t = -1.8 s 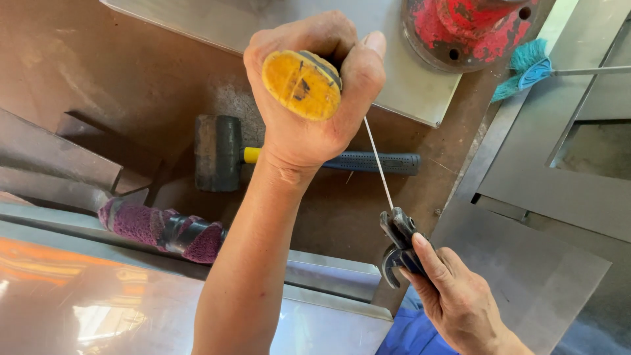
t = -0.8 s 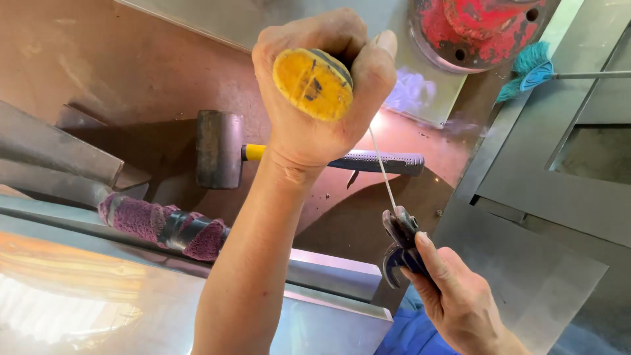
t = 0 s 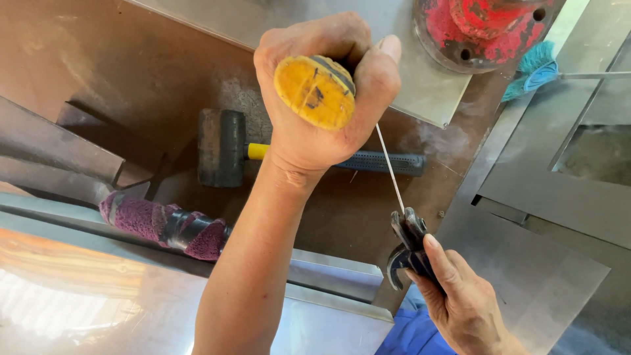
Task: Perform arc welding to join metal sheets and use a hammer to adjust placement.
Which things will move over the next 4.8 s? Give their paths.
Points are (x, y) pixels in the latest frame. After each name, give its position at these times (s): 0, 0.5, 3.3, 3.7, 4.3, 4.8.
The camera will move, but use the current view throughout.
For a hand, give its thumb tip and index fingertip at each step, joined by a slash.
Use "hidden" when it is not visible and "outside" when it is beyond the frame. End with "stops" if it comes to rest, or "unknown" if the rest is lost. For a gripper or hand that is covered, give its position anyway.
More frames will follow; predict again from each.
hammer with yellow and black patterned grip: (315, 92) (317, 95) hidden hidden outside outside
black welding electrode holder with rod: (414, 247) (413, 245) (281, 155) (278, 160) (296, 174) (465, 231)
right hand: (412, 274)/(432, 233) (414, 272)/(430, 231) (298, 185)/(276, 134) (297, 189)/(275, 138) (313, 202)/(296, 152) (459, 261)/(482, 210)

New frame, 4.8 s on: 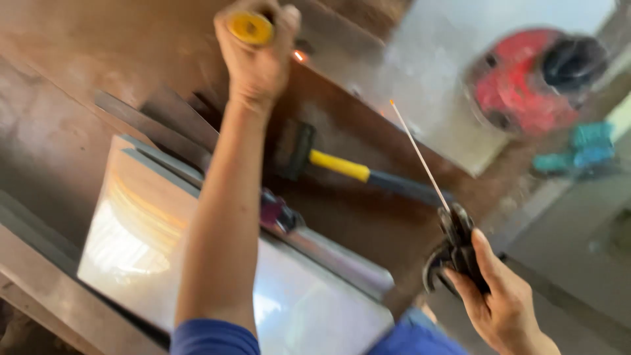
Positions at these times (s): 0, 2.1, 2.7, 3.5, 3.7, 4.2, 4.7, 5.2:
hammer with yellow and black patterned grip: (252, 29) outside outside outside outside outside outside outside
black welding electrode holder with rod: (459, 248) outside outside outside outside outside outside outside
left hand: (287, 7)/(278, 29) outside outside outside outside outside outside outside
right hand: (450, 273)/(475, 233) outside outside outside outside outside outside outside

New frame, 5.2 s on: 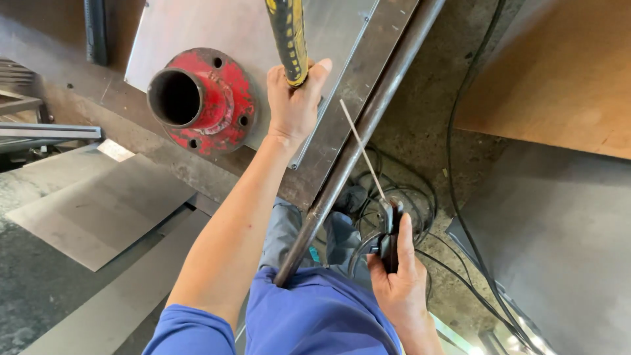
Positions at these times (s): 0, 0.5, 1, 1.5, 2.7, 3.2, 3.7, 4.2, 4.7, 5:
hammer with yellow and black patterned grip: (292, 54) (302, 55) (326, 48) (316, 47) (311, 44) (328, 32) outside outside outside outside
black welding electrode holder with rod: (389, 237) (386, 225) (382, 222) (382, 221) (379, 218) (397, 217) (453, 94) (446, 71) stops
left hand: (325, 62)/(310, 93) (334, 60)/(313, 91) (346, 57)/(324, 84) (341, 55)/(322, 82) (337, 57)/(324, 84) (346, 59)/(327, 84) outside outside outside outside
right hand: (374, 253)/(410, 215) (371, 244)/(405, 206) (367, 243)/(402, 204) (368, 243)/(402, 203) (365, 238)/(398, 200) (383, 233)/(421, 197) (429, 118)/(491, 73) (422, 100)/(480, 48) (419, 102)/(474, 48) (420, 101)/(474, 48)

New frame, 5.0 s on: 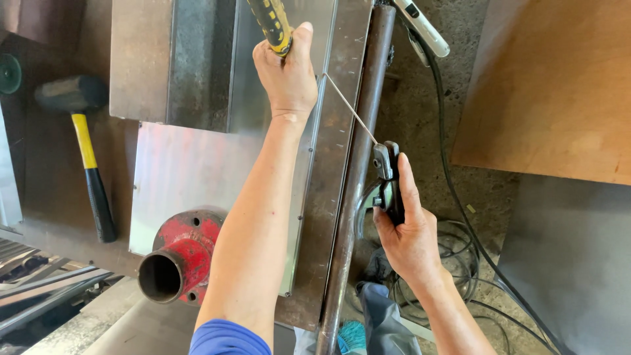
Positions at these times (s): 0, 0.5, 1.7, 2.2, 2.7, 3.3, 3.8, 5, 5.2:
hammer with yellow and black patterned grip: (276, 32) (280, 30) (285, 29) (284, 28) (282, 30) (276, 31) (281, 43) outside (189, 342)
black welding electrode holder with rod: (388, 181) (390, 180) (389, 180) (390, 180) (393, 182) (426, 247) (438, 281) outside outside
left hand: (303, 23)/(296, 62) (308, 24)/(296, 60) (310, 25)/(302, 57) (311, 25)/(297, 58) (310, 23)/(296, 58) (302, 17)/(297, 55) (309, 37)/(297, 67) outside outside
right hand: (379, 209)/(407, 157) (379, 208)/(408, 155) (378, 209)/(408, 154) (378, 207)/(409, 156) (382, 209)/(414, 158) (407, 270)/(451, 230) (418, 301)/(468, 264) outside outside

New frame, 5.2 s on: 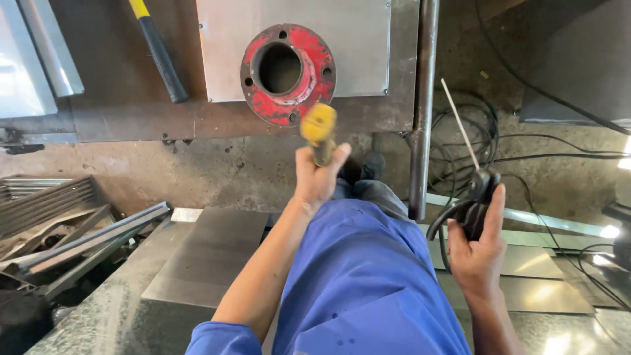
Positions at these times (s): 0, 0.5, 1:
hammer with yellow and black patterned grip: (320, 140) (195, 14) (253, 32)
black welding electrode holder with rod: (476, 207) (427, 237) (327, 239)
left hand: (348, 149)/(342, 159) (263, 52)/(248, 78) (252, 65)/(248, 54)
right hand: (456, 219)/(510, 185) (403, 245)/(457, 228) (307, 244)/(356, 233)

